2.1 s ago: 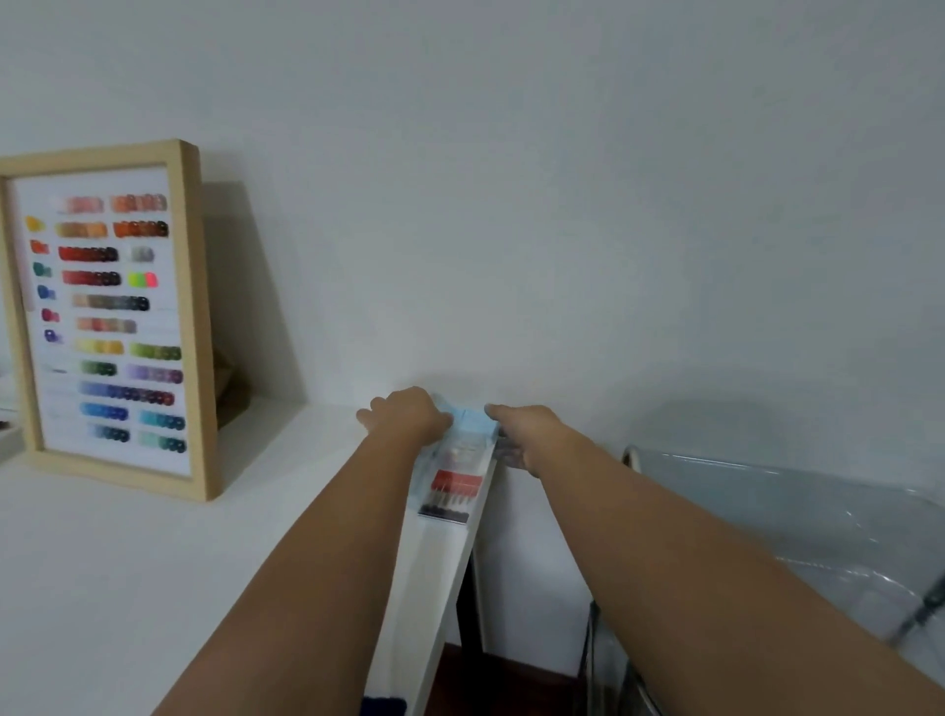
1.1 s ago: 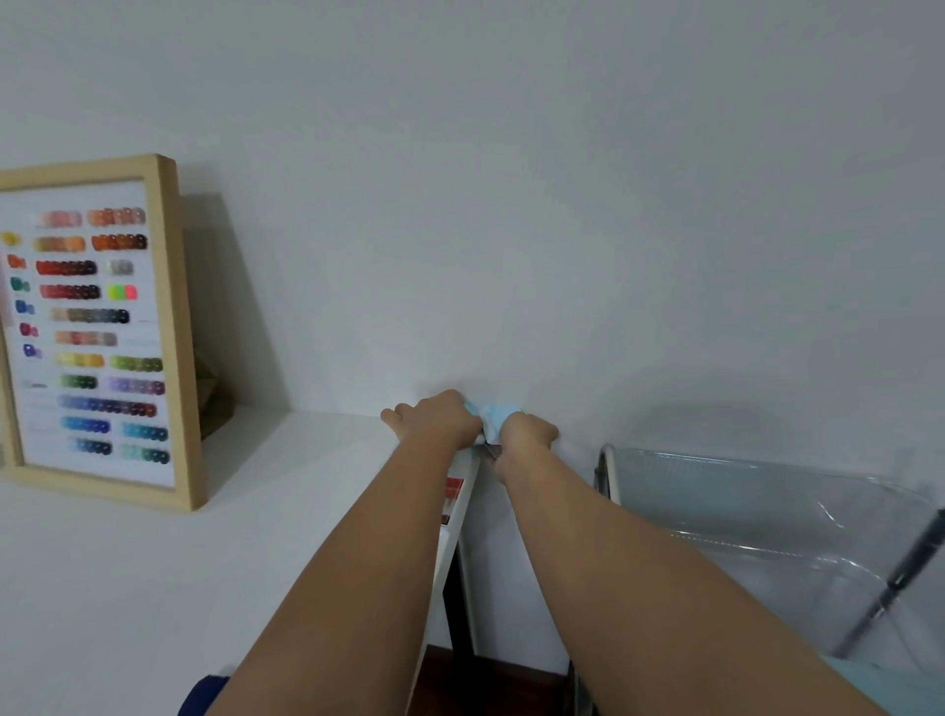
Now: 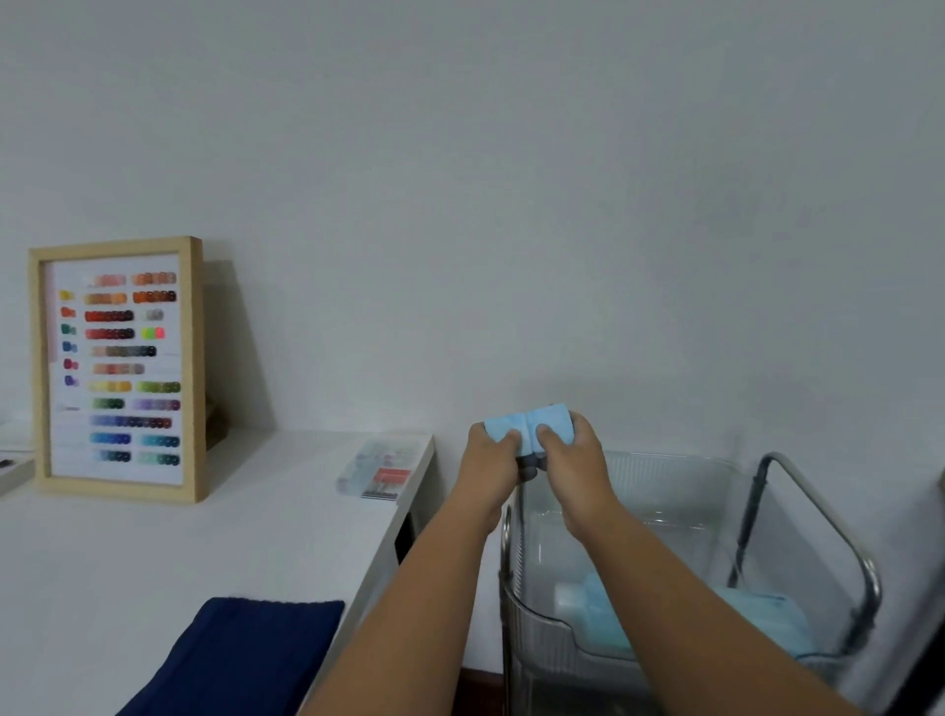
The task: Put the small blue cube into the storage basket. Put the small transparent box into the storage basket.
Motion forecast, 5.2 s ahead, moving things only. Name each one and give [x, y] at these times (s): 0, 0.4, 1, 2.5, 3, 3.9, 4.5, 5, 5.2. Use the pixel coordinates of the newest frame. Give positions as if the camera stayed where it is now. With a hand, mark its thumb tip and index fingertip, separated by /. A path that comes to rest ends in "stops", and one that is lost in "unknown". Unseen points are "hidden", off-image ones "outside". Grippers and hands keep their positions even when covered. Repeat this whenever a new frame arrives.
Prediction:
small light blue cube: [508, 433] [608, 437] [672, 510] [688, 531] [672, 527] stops
small light blue cube: [549, 425] [645, 434] [700, 510] [721, 540] stops
small transparent box: [375, 452] [375, 452] hidden hidden hidden hidden [441, 403] [598, 443] [599, 486]
small transparent box with pink contents: [403, 453] [403, 453] [403, 453] [403, 453] [402, 456] [400, 461] [466, 404] [636, 490] [631, 505]
left hand: [510, 437]/[514, 429] [589, 437]/[586, 426] [646, 506]/[640, 506] [661, 526]/[653, 518] [508, 393]/[506, 379] [382, 448]/[365, 461] [435, 399]/[428, 383] [594, 448]/[598, 427] [587, 493]/[592, 475]
right hand: [545, 428]/[548, 410] [653, 435]/[638, 425] [717, 496]/[717, 498] [722, 529]/[729, 527] [569, 422]/[551, 418] [402, 455]/[416, 460] [467, 403]/[477, 381] [640, 499]/[646, 479] [638, 519]/[638, 499]

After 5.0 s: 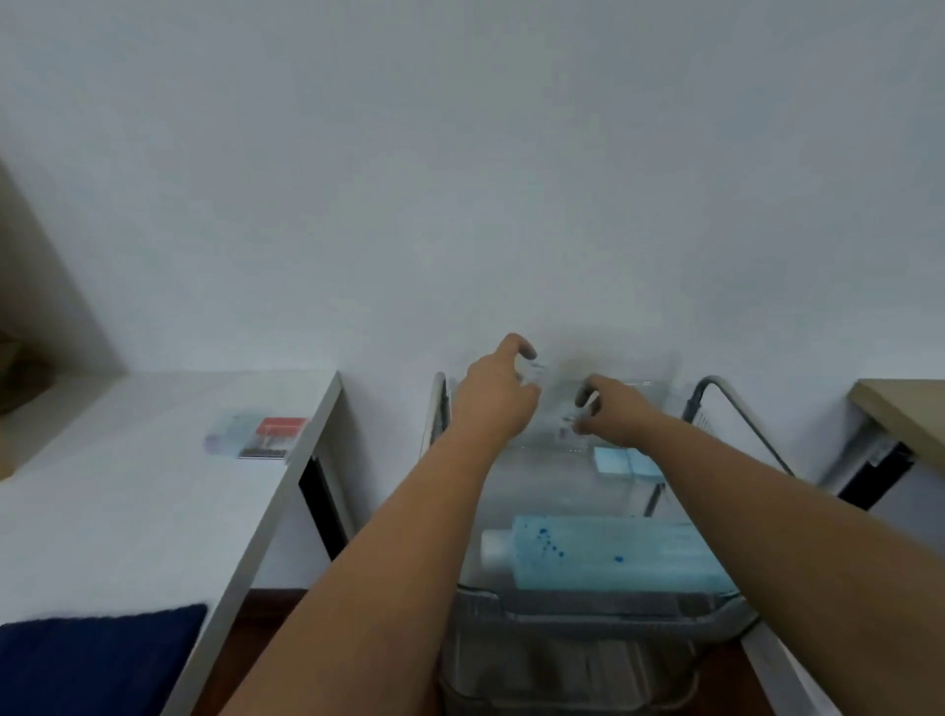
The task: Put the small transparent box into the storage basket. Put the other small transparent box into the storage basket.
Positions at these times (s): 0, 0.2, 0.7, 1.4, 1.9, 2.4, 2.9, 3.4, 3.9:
small transparent box: [532, 378] [530, 422] [545, 447] [552, 463] [561, 460] [536, 459] hidden hidden hidden
small transparent box with pink contents: [570, 424] [564, 438] [572, 447] [576, 464] [583, 461] [577, 460] [577, 460] [577, 460] hidden
clear bluish plastic case: [229, 435] [229, 435] [229, 435] [229, 435] [229, 435] [229, 435] [229, 435] [232, 436] [298, 379]
clear case with red label: [273, 437] [273, 437] [273, 437] [273, 437] [273, 437] [273, 437] [273, 437] [277, 436] [387, 359]
left hand: [527, 382]/[532, 357] [517, 429]/[523, 409] [532, 445]/[523, 432] [551, 483]/[547, 446] [559, 479]/[554, 441] [540, 425]/[549, 393] [305, 371]/[317, 339] [232, 464]/[245, 406] [311, 415]/[309, 353]
right hand: [574, 431]/[581, 410] [570, 451]/[571, 430] [580, 436]/[577, 424] [572, 474]/[559, 449] [582, 473]/[573, 448] [578, 429]/[570, 415] [400, 356]/[388, 356] [275, 470]/[280, 426] [386, 396]/[384, 350]

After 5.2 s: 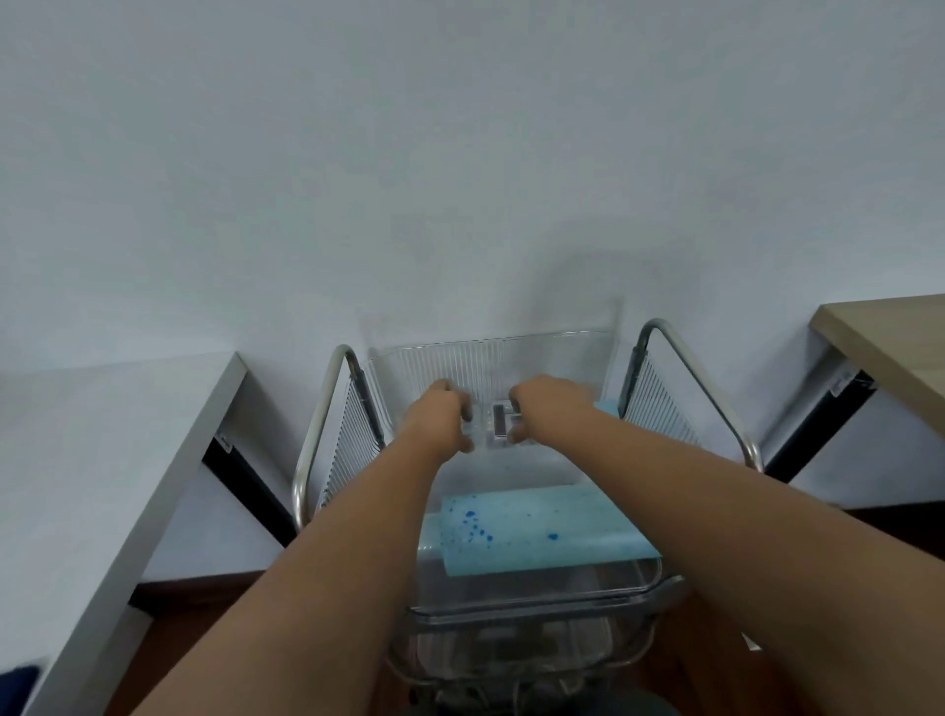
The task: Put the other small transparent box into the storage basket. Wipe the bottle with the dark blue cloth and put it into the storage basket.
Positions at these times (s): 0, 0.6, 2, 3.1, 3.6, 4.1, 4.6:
bottle of light blue liquid: [539, 528] [539, 528] [539, 528] [539, 528] [532, 519] [529, 514] [480, 474]
dark blue cloth: [15, 689] [15, 689] outside [601, 527] [697, 515] [656, 497] [522, 506]
left hand: [472, 449]/[467, 422] [495, 445]/[480, 417] outside [404, 501]/[420, 468] [411, 557]/[415, 502] [419, 526]/[414, 470] [465, 440]/[437, 382]
right hand: [509, 438]/[522, 410] [527, 433]/[524, 403] outside/[44, 598] [587, 423]/[574, 443] [737, 427]/[698, 438] [691, 424]/[661, 422] [547, 447]/[534, 472]

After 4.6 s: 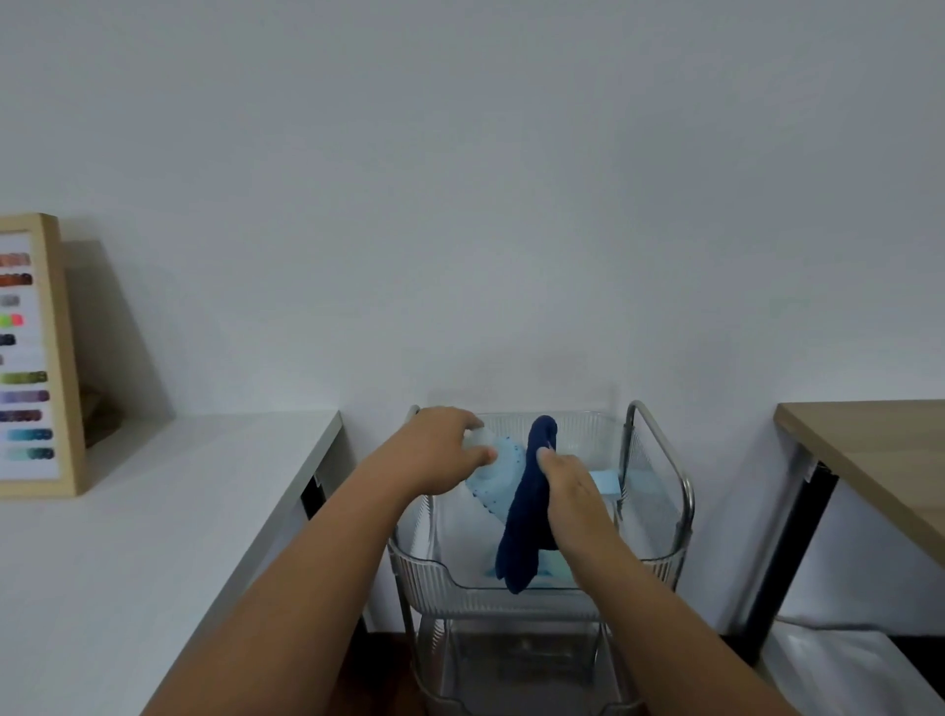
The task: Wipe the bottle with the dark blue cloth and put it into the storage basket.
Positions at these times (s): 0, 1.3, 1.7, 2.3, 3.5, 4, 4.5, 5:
bottle of light blue liquid: [502, 480] [532, 497] [544, 507] [538, 510] [512, 510] [496, 508] [493, 507] [460, 494]
dark blue cloth: [529, 505] [568, 487] [581, 497] [576, 501] [557, 493] [542, 488] [540, 480] [497, 498]
left hand: [494, 444]/[480, 417] [526, 429]/[533, 399] [554, 435]/[530, 406] [557, 433]/[547, 402] [535, 430]/[509, 407] [516, 432]/[494, 400] [497, 420]/[497, 411] [462, 420]/[474, 397]
right hand: [542, 454]/[533, 468] [543, 420]/[531, 421] [551, 425]/[536, 420] [556, 430]/[544, 420] [521, 427]/[513, 421] [507, 427]/[503, 422] [506, 422]/[500, 416] [482, 432]/[480, 420]

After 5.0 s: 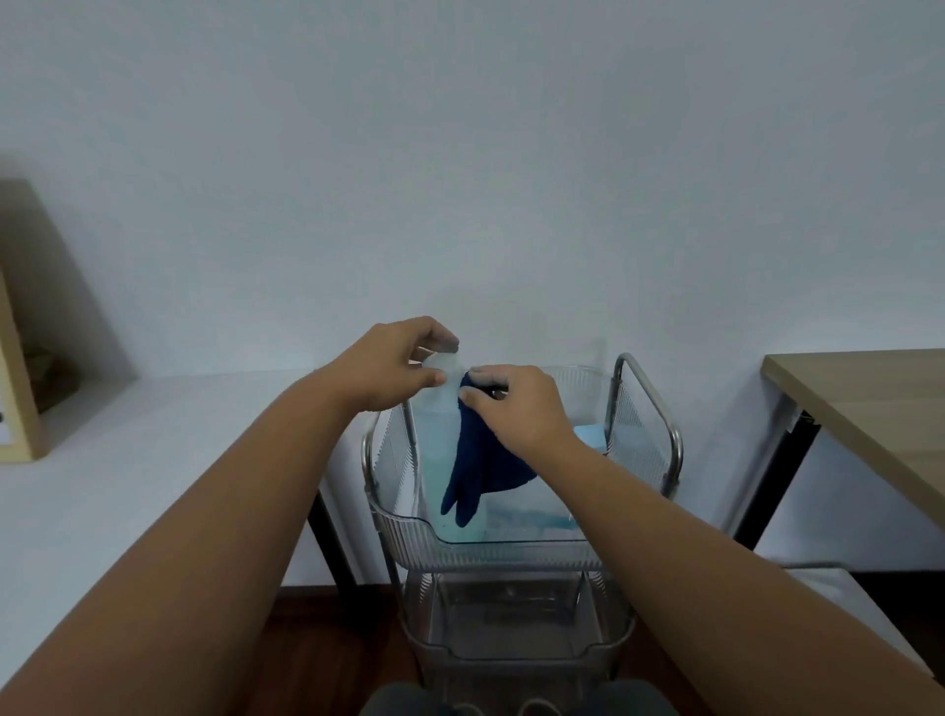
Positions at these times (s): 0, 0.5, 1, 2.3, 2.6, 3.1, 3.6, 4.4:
bottle of light blue liquid: [442, 450] [444, 465] [465, 499] [465, 499] [465, 499] [465, 499] [465, 499] [421, 388]
dark blue cloth: [481, 455] [501, 446] [537, 390] [586, 397] [607, 413] [534, 452] [493, 461] [462, 475]
left hand: [444, 374]/[456, 350] [441, 379]/[455, 369] [491, 421]/[474, 379] [580, 298]/[574, 269] [578, 315]/[577, 283] [482, 401]/[513, 408] [428, 413]/[420, 405] [426, 421]/[422, 402]
right hand: [466, 387]/[463, 375] [475, 372]/[466, 370] [561, 330]/[556, 308] [609, 318]/[587, 314] [607, 324]/[610, 341] [563, 312]/[565, 338] [470, 353]/[494, 341] [493, 386]/[471, 386]

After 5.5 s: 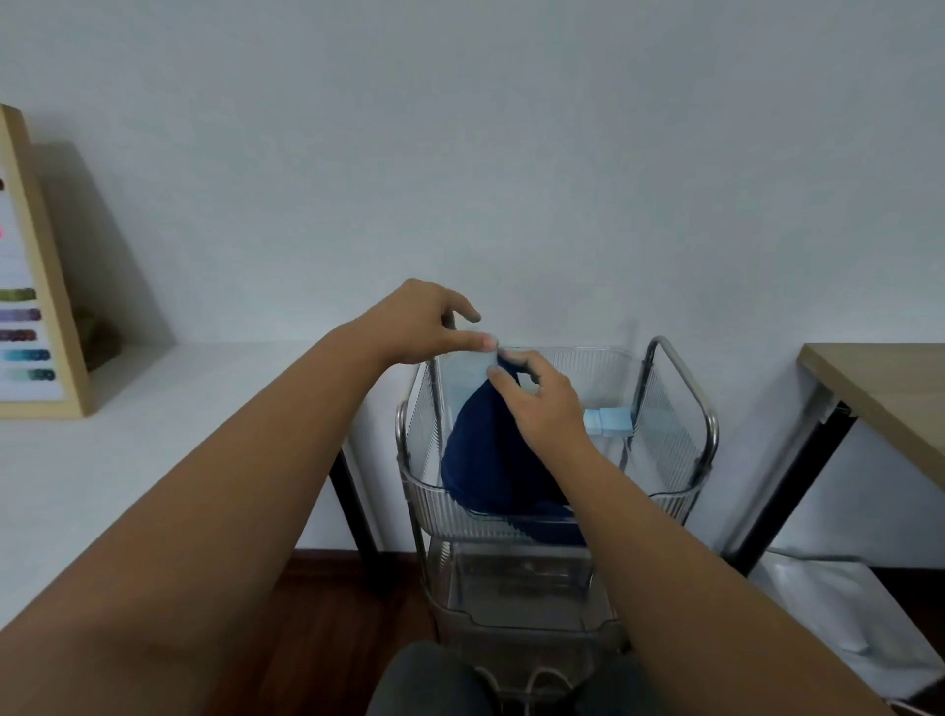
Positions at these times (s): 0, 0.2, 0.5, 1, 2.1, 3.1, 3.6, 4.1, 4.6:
bottle of light blue liquid: [468, 384] [467, 385] [470, 380] [458, 383] [445, 385] [452, 383] [465, 376] [466, 387] [474, 393]
dark blue cloth: [495, 450] [498, 451] [502, 450] [494, 452] [478, 454] [485, 452] [494, 450] [506, 450] [515, 452]
left hand: [499, 347]/[482, 316] [462, 361]/[491, 324] [480, 345]/[490, 318] [492, 335]/[461, 334] [488, 331]/[448, 337] [483, 339]/[469, 311] [455, 376]/[461, 356] [481, 381]/[461, 328] [488, 375]/[467, 324]
right hand: [495, 365]/[495, 355] [497, 363]/[499, 346] [502, 363]/[504, 344] [489, 374]/[493, 364] [475, 390]/[460, 370] [470, 382]/[498, 351] [485, 371]/[486, 349] [494, 373]/[480, 350] [507, 374]/[491, 354]

